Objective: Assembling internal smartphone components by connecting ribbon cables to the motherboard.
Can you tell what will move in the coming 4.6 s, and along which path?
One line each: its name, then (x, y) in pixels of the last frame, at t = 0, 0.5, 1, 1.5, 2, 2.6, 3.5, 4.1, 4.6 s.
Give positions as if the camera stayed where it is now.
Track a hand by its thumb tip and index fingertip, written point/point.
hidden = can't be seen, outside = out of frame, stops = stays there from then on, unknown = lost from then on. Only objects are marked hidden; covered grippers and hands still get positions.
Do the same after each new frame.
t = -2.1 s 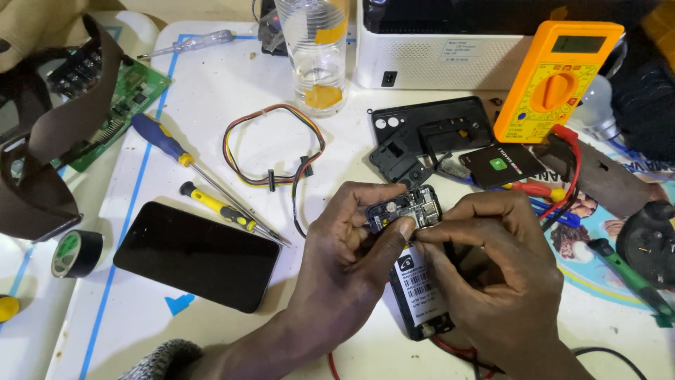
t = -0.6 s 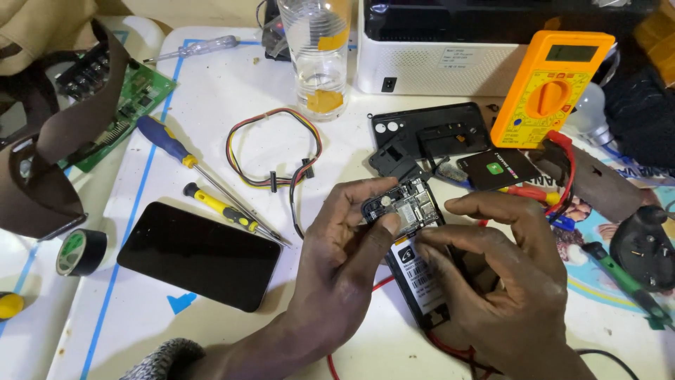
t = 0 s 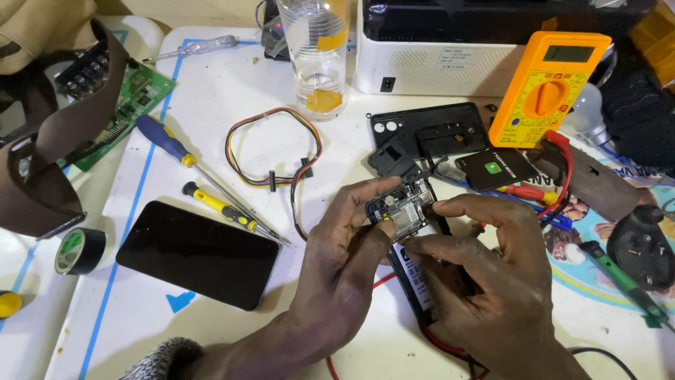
left hand: (388, 224)/(400, 182) (397, 239)/(402, 182) (411, 250)/(408, 184) (404, 244)/(408, 188) (396, 256)/(408, 189) (395, 251)/(405, 187) (393, 249)/(405, 185) (392, 253)/(403, 187) (395, 247)/(402, 188)
right hand: (416, 242)/(418, 241) (423, 264)/(420, 234) (427, 263)/(427, 231) (431, 240)/(426, 233) (419, 247)/(421, 235) (422, 247)/(419, 232) (431, 240)/(420, 234) (421, 244)/(423, 236) (417, 251)/(420, 236)

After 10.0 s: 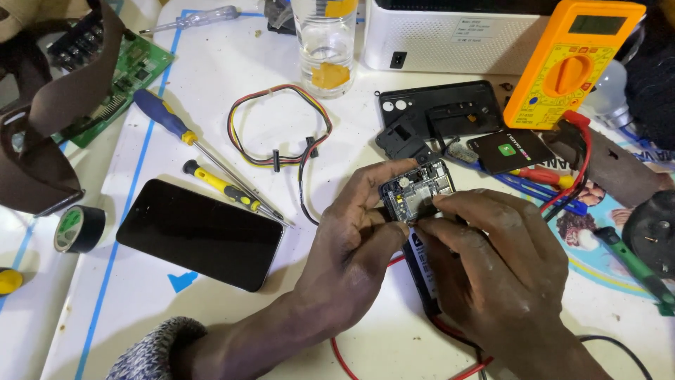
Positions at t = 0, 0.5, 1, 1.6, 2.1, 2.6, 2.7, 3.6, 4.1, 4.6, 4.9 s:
opened smartphone with exposed motherboard: (432, 240) (433, 241) (433, 243) (465, 215) (483, 218) (469, 203) (465, 193) (446, 178) stops
left hand: (397, 230)/(416, 168) (399, 229)/(418, 169) (397, 231)/(419, 168) (427, 226)/(416, 173) (452, 255)/(440, 205) (444, 244)/(422, 228) (440, 244)/(416, 227) (437, 237)/(411, 219) (443, 243)/(410, 230) (443, 244)/(408, 231) (441, 243)/(414, 226)
right hand: (425, 227)/(428, 217) (426, 231)/(424, 218) (425, 232)/(434, 221) (492, 207)/(505, 168) (507, 192)/(522, 142) (498, 200)/(517, 138) (494, 203)/(540, 123) (461, 225)/(464, 205) (464, 222)/(470, 210) (460, 227)/(469, 212) (464, 231)/(465, 218)

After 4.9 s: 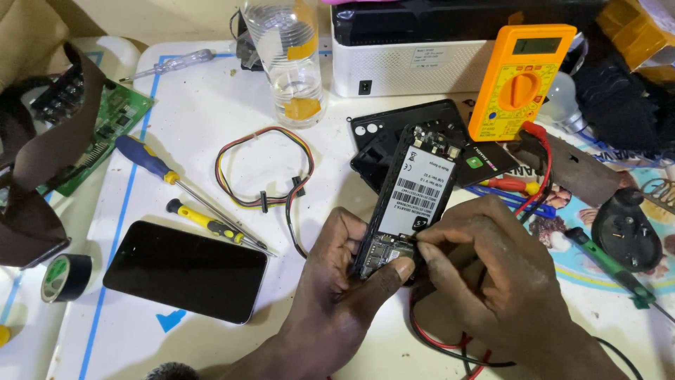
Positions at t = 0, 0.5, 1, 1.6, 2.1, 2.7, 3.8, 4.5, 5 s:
right hand: (428, 249)/(428, 237) (420, 249)/(420, 234) (425, 248)/(424, 238) (426, 249)/(425, 245) (424, 246)/(425, 244) (425, 252)/(426, 241) (426, 255)/(431, 250) (424, 254)/(429, 256) (425, 248)/(425, 251)

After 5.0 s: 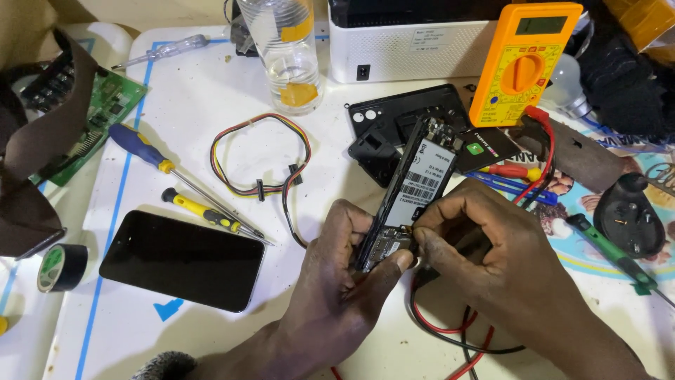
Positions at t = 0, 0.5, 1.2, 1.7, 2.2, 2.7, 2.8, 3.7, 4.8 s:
right hand: (423, 235)/(423, 238) (422, 238)/(429, 243) (425, 235)/(422, 229) (426, 238)/(428, 240) (426, 246)/(410, 230) (430, 246)/(415, 239) (430, 244)/(422, 238) (424, 232)/(431, 228) (421, 232)/(421, 223)

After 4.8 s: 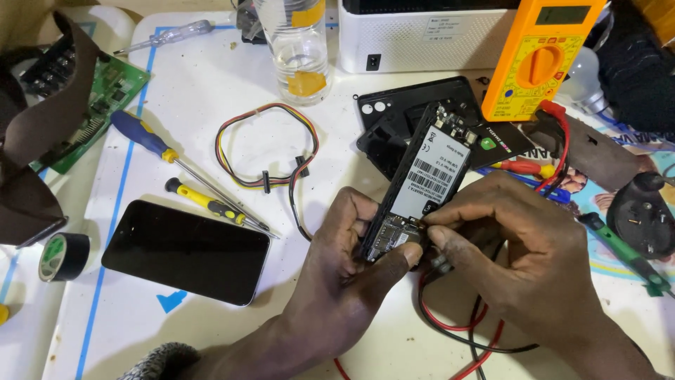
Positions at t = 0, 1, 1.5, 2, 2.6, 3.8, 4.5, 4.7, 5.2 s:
right hand: (434, 229)/(434, 219) (435, 232)/(436, 233) (440, 228)/(436, 230) (434, 235)/(434, 225) (433, 237)/(435, 226) (437, 231)/(443, 230) (431, 240)/(439, 228) (437, 230)/(438, 224) (434, 228)/(430, 223)

